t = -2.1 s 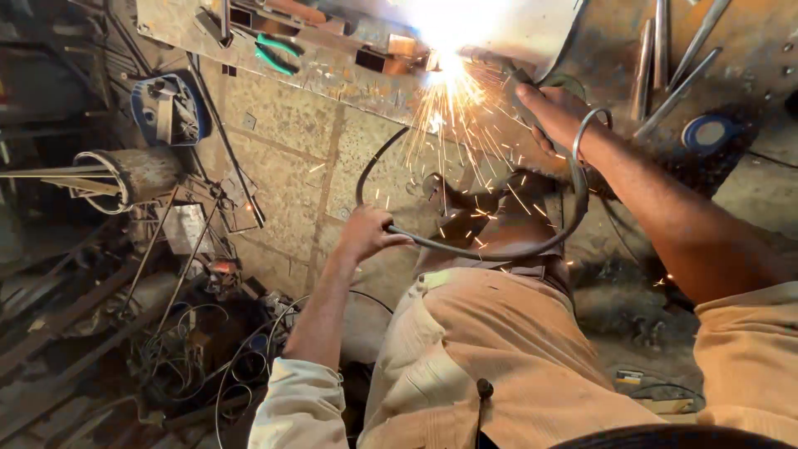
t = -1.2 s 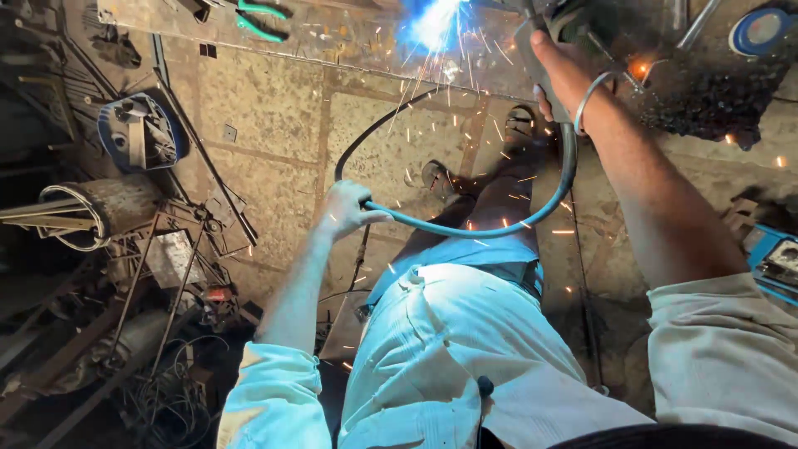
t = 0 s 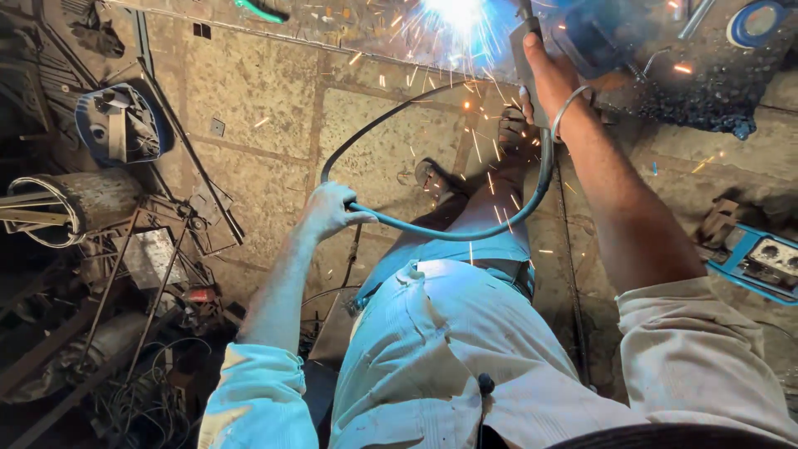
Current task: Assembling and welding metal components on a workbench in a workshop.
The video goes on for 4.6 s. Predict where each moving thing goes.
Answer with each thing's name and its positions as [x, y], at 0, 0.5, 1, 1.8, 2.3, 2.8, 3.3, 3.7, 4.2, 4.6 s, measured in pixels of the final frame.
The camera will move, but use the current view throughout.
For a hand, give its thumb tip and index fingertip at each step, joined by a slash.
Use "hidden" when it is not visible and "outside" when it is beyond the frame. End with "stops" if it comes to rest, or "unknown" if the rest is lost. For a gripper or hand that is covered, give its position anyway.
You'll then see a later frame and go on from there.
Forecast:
welding torch with black cable: [529, 60] [566, 78] [577, 100] [571, 108] [572, 111] [576, 107] [600, 131] [757, 199] [570, 163] [573, 148]
left hand: [374, 224]/[348, 213] [375, 208]/[353, 194] [371, 203]/[344, 195] [404, 216]/[377, 206] [400, 215]/[377, 206] [397, 210]/[370, 201] [397, 199]/[371, 195] [475, 193]/[474, 177] [539, 112]/[531, 106] [562, 130]/[552, 109]
right hand: [530, 36]/[526, 66] [564, 46]/[548, 76] [608, 77]/[558, 104] [599, 92]/[554, 111] [600, 96]/[554, 115] [603, 94]/[554, 113] [639, 133]/[588, 116] [770, 229]/[730, 173] [564, 184]/[577, 174] [558, 163]/[588, 161]

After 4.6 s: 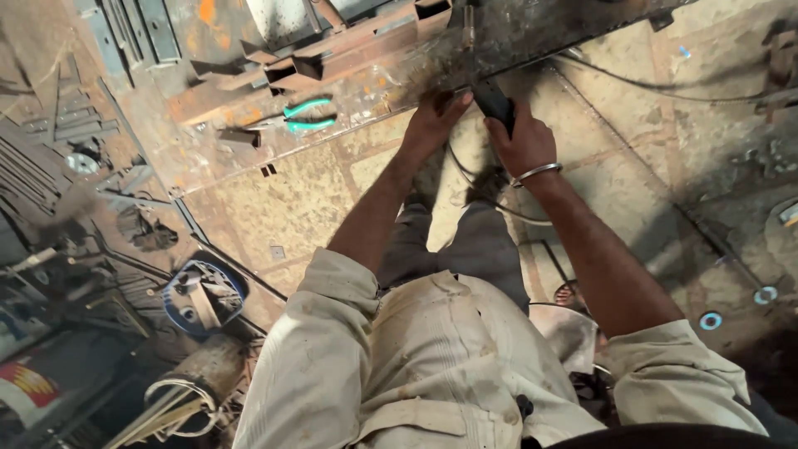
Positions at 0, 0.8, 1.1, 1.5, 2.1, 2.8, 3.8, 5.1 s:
welding torch with black cable: [490, 102] [502, 97] [501, 95] [500, 93] [510, 101] [512, 85] stops
left hand: [468, 97]/[455, 87] [483, 91]/[474, 106] [484, 90]/[477, 100] [480, 87]/[480, 110] [492, 97]/[475, 96] [497, 85]/[483, 114] stops
right hand: [487, 121]/[511, 102] [494, 111]/[519, 97] [495, 110]/[519, 104] [493, 107]/[518, 102] [505, 116]/[523, 111] [510, 104]/[522, 109] stops

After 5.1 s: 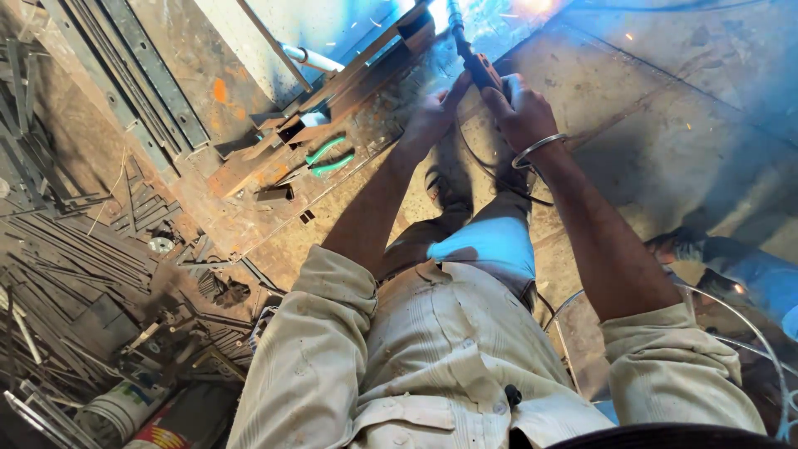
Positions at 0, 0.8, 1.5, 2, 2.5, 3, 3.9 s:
welding torch with black cable: [480, 72] [507, 72] [544, 74] [542, 62] [542, 62] [568, 62] outside
left hand: [466, 78]/[465, 107] [466, 81]/[457, 103] [448, 148]/[433, 155] [436, 225]/[415, 232] [457, 228]/[432, 231] [460, 228]/[434, 230] [466, 227]/[441, 226]
right hand: [485, 89]/[498, 91] [506, 88]/[518, 78] [543, 86]/[550, 88] [544, 67]/[549, 79] [543, 67]/[550, 77] [574, 67]/[570, 72] outside

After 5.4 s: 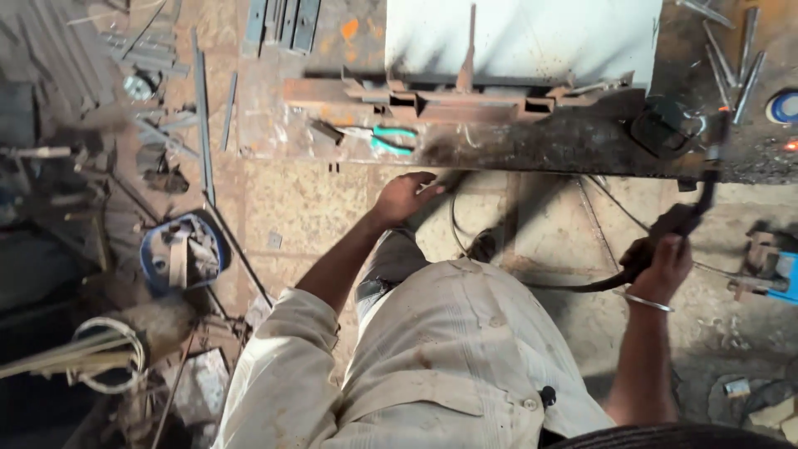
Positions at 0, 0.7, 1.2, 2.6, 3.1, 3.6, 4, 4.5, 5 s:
welding torch with black cable: [665, 234] outside outside outside stops
short shiny steel rod: hidden hidden hidden hidden [438, 69] [454, 88] [440, 142] [401, 172] [387, 169]
left hand: [442, 190]/[434, 179] [389, 165]/[390, 153] [327, 168]/[334, 166] [365, 59]/[362, 58] [402, 47]/[416, 57] [434, 101]/[453, 80] [495, 76]/[497, 61] [502, 80]/[493, 73] [500, 102]/[494, 99]
right hand: [674, 235]/[661, 229] [404, 19]/[435, 20] [379, 56]/[407, 2] unknown

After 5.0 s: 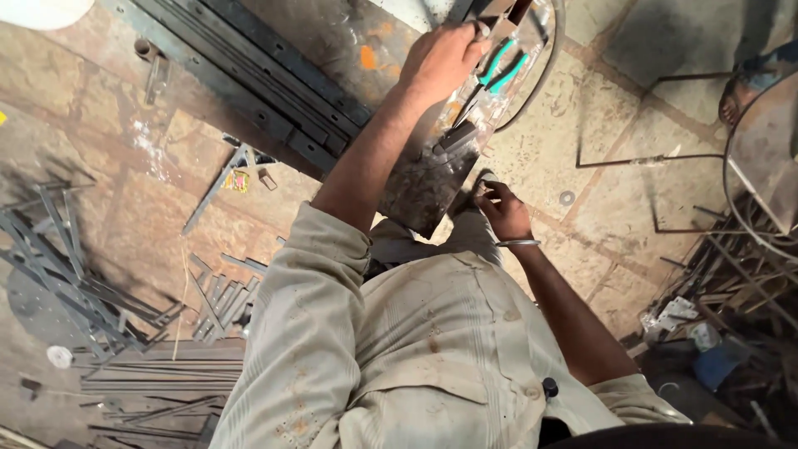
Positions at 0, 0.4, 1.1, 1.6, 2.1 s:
short square steel tube piece: [456, 137] [456, 137] [461, 145] [529, 61] [506, 43]
short shiny steel rod: [484, 188] [493, 172] [515, 115] [537, 55] [505, 59]
left hand: [485, 39]/[476, 43] [494, 55]/[473, 42] [503, 66]/[482, 60] [495, 70]/[490, 60] [498, 82]/[483, 64]
right hand: [478, 199]/[488, 183] [476, 178]/[485, 162] [467, 167]/[474, 147] [522, 67]/[549, 48] [502, 67]/[519, 40]

